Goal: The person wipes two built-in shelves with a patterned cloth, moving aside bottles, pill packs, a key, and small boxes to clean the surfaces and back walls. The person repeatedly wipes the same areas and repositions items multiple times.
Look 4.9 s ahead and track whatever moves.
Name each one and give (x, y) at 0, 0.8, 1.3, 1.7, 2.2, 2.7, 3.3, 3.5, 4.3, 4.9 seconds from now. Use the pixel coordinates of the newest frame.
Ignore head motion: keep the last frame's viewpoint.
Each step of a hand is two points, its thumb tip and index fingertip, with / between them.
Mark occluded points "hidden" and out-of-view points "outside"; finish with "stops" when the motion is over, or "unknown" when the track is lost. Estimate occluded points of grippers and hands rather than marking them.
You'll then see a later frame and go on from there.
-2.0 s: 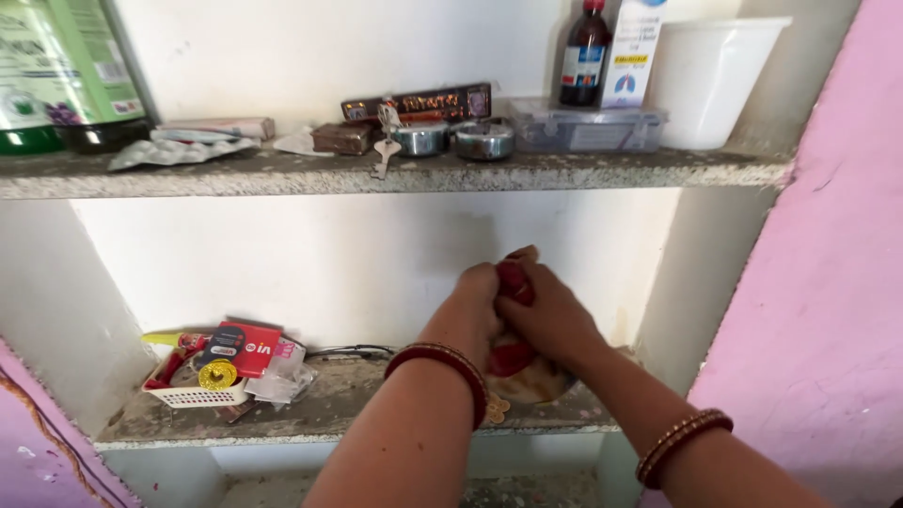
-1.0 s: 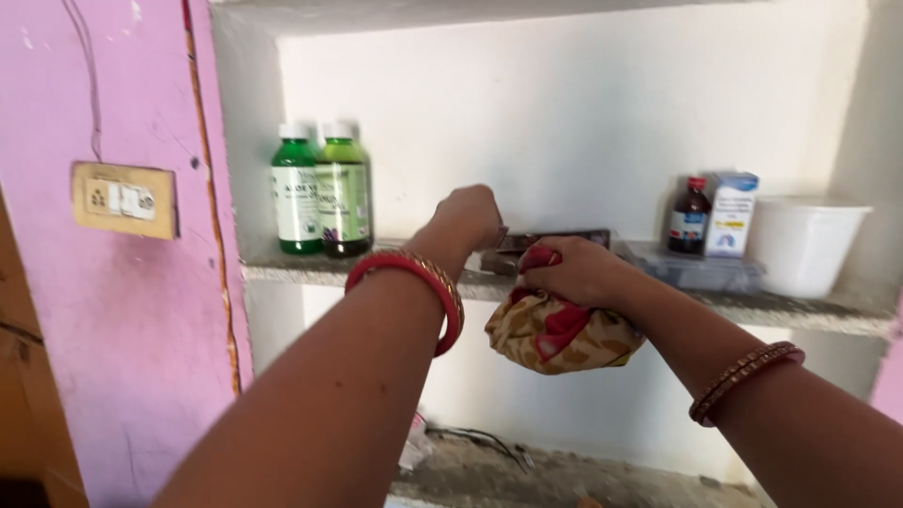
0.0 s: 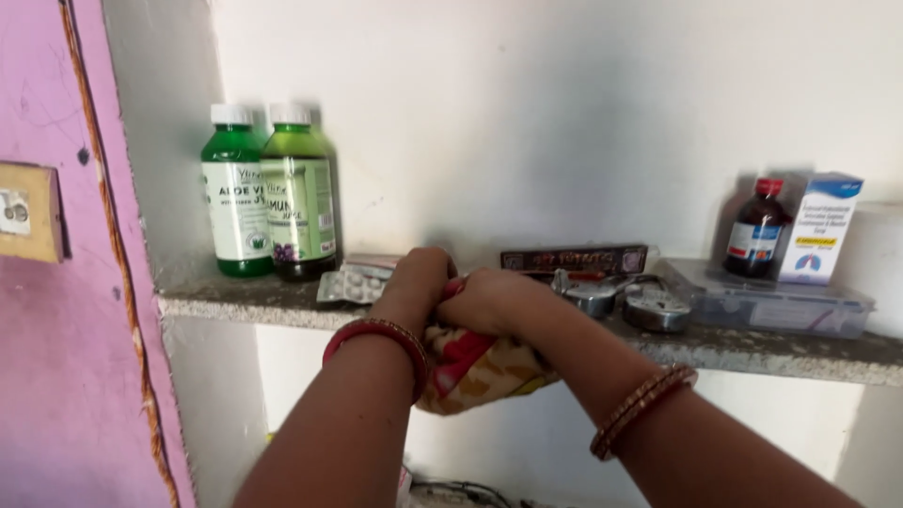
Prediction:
patterned tan and red cloth: (477, 367) (458, 363) outside outside outside outside outside outside outside outside
left hand: (453, 289)/(448, 285) (444, 266)/(443, 259) (560, 397)/(542, 393) (694, 501)/(684, 499) outside outside outside outside outside outside
right hand: (437, 313)/(463, 315) (432, 299)/(445, 305) (550, 451)/(565, 422) outside/(703, 466) outside outside outside outside outside outside

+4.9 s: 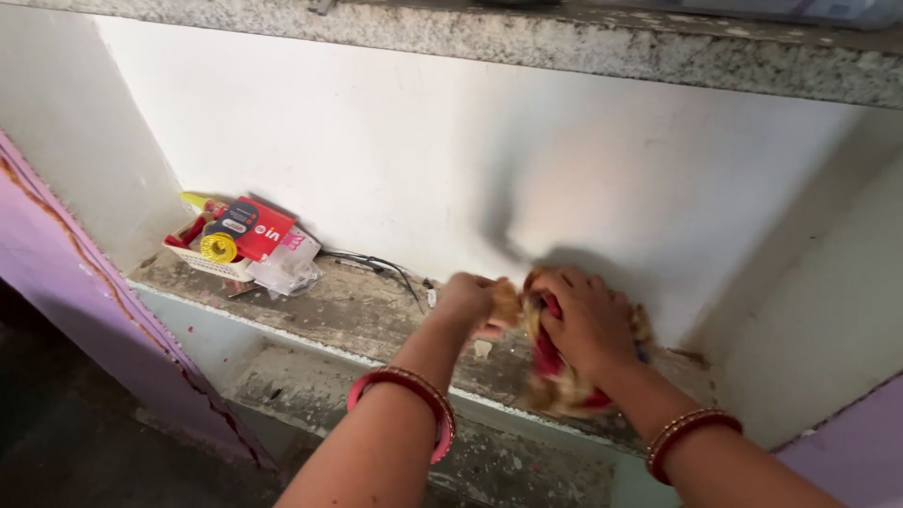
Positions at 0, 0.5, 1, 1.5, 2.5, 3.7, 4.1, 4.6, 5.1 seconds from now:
patterned tan and red cloth: (578, 356) (575, 377) (564, 378) (541, 411) (501, 353) outside outside outside outside
small orange patterned cutout: (504, 302) (486, 320) (469, 336) (454, 351) hidden outside hidden hidden hidden
left hand: (511, 313)/(515, 308) (428, 320)/(418, 333) (465, 357)/(453, 350) (439, 334)/(452, 329) (476, 259)/(460, 247) outside outside outside outside
right hand: (536, 320)/(533, 291) (466, 395)/(485, 349) (466, 393)/(472, 362) (473, 374)/(476, 363) (488, 270)/(497, 245) outside outside outside outside

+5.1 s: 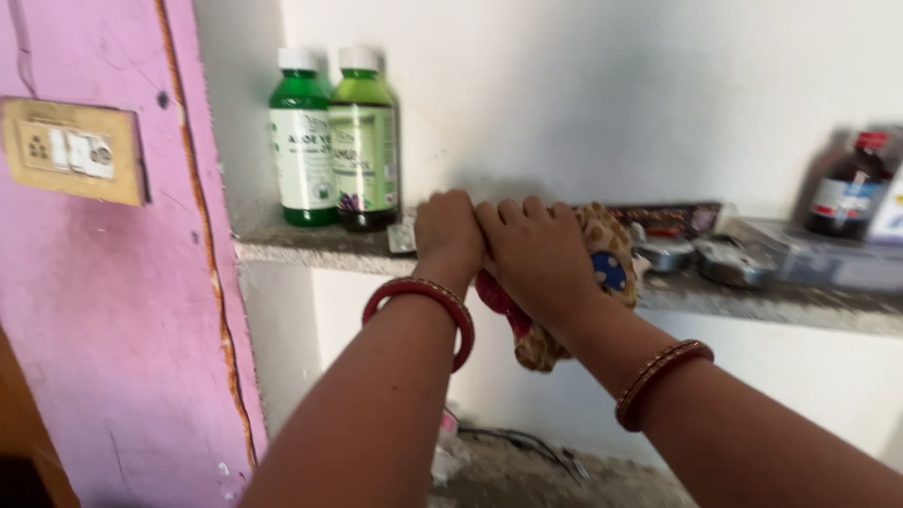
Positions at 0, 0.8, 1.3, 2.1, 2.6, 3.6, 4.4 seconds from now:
patterned tan and red cloth: (571, 289) outside outside outside outside (482, 474) (423, 464)
left hand: (474, 226)/(471, 231) (689, 434)/(701, 427) (622, 497)/(634, 474) (585, 493)/(586, 480) (590, 485)/(590, 473) (412, 422)/(415, 418) (362, 413)/(370, 404)
right hand: (481, 246)/(491, 219) (734, 479)/(734, 451) (674, 490)/(673, 504) (606, 483)/(607, 476) (613, 483)/(614, 467) (426, 420)/(429, 423) (378, 411)/(383, 411)

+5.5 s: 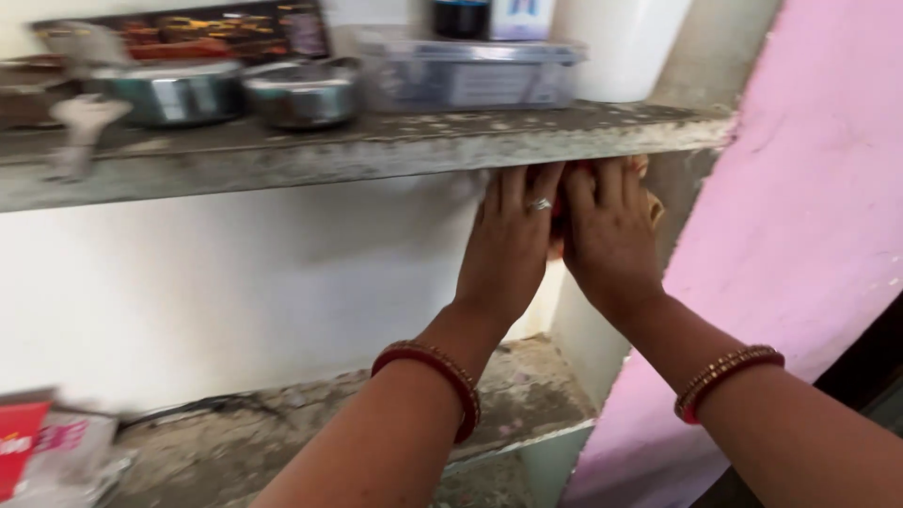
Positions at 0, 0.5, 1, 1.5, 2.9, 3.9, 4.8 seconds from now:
patterned tan and red cloth: (600, 205) (613, 167) (566, 285) (614, 170) (557, 365) (481, 412) (578, 365)
left hand: (552, 230)/(558, 150) (561, 196)/(580, 140) (548, 302)/(556, 258) (585, 197)/(608, 147) (538, 331)/(532, 299) (468, 400)/(464, 383) (551, 349)/(554, 348)
right hand: (567, 216)/(570, 165) (577, 187)/(587, 135) (554, 306)/(582, 251) (580, 195)/(607, 135) (527, 336)/(528, 304) (468, 384)/(464, 350) (548, 363)/(564, 330)

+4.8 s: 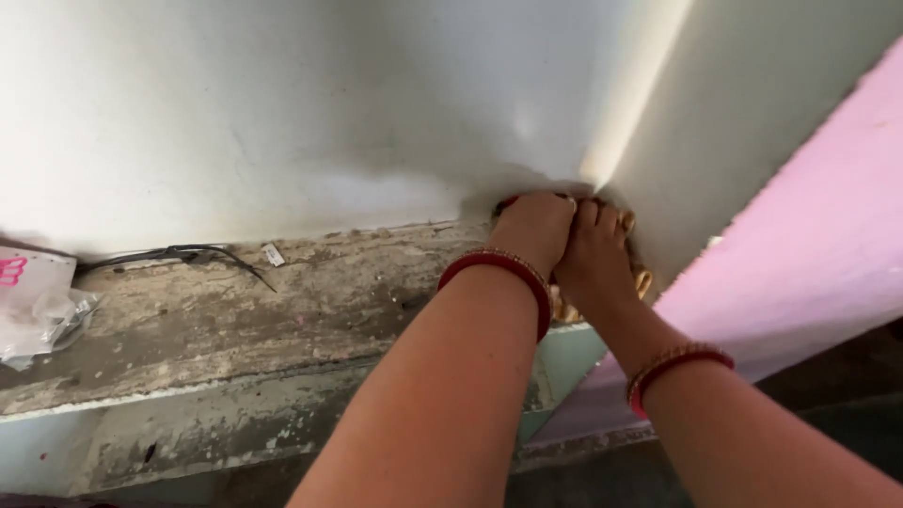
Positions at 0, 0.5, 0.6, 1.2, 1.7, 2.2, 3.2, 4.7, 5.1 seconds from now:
patterned tan and red cloth: (586, 254) (598, 269) (597, 259) (603, 259) (591, 252) (452, 294) (512, 252) (548, 328) (414, 293)
left hand: (553, 232)/(558, 231) (575, 248)/(579, 244) (577, 240)/(583, 237) (586, 236)/(589, 237) (555, 252)/(564, 239) (408, 279)/(417, 273) (471, 261)/(475, 249) (512, 307)/(509, 311) (345, 304)/(343, 264)
right hand: (548, 250)/(574, 210) (580, 261)/(600, 226) (576, 253)/(601, 212) (583, 265)/(619, 226) (562, 262)/(593, 210) (414, 293)/(422, 242) (475, 291)/(475, 215) (460, 356)/(534, 262) (340, 308)/(350, 254)

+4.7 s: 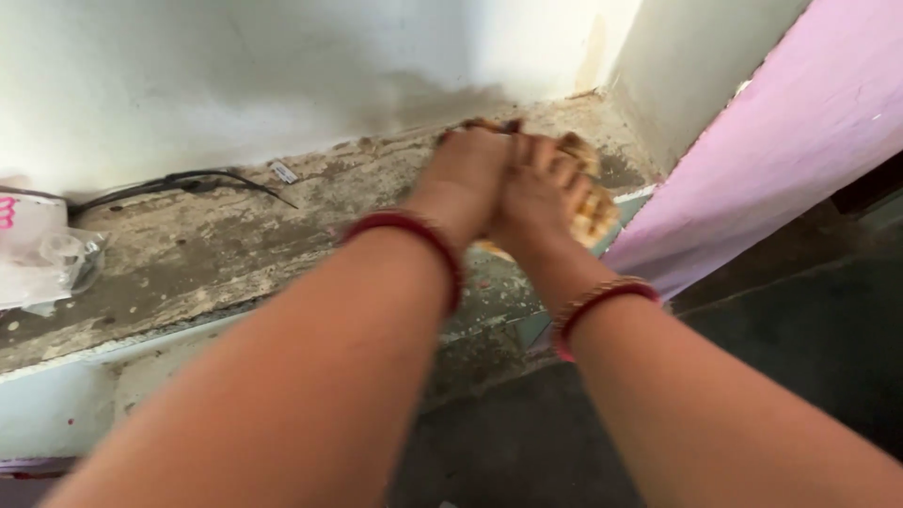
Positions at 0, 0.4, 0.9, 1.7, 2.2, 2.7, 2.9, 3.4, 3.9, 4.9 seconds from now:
patterned tan and red cloth: (547, 190) (413, 178) (588, 128) (574, 216) (433, 216) (540, 151) (527, 145) (343, 161) (353, 284) (279, 279)
left hand: (513, 170)/(509, 178) (346, 196)/(337, 158) (561, 102)/(561, 93) (530, 203)/(547, 192) (402, 193)/(398, 171) (528, 183)/(502, 128) (517, 131)/(504, 104) (299, 174)/(287, 167) (303, 307)/(278, 272) (196, 260)/(211, 249)
right hand: (465, 232)/(528, 132) (343, 195)/(344, 143) (554, 141)/(568, 77) (497, 229)/(526, 165) (415, 197)/(412, 189) (519, 196)/(528, 121) (498, 192)/(512, 106) (309, 223)/(302, 193) (307, 317)/(285, 261) (253, 332)/(201, 236)

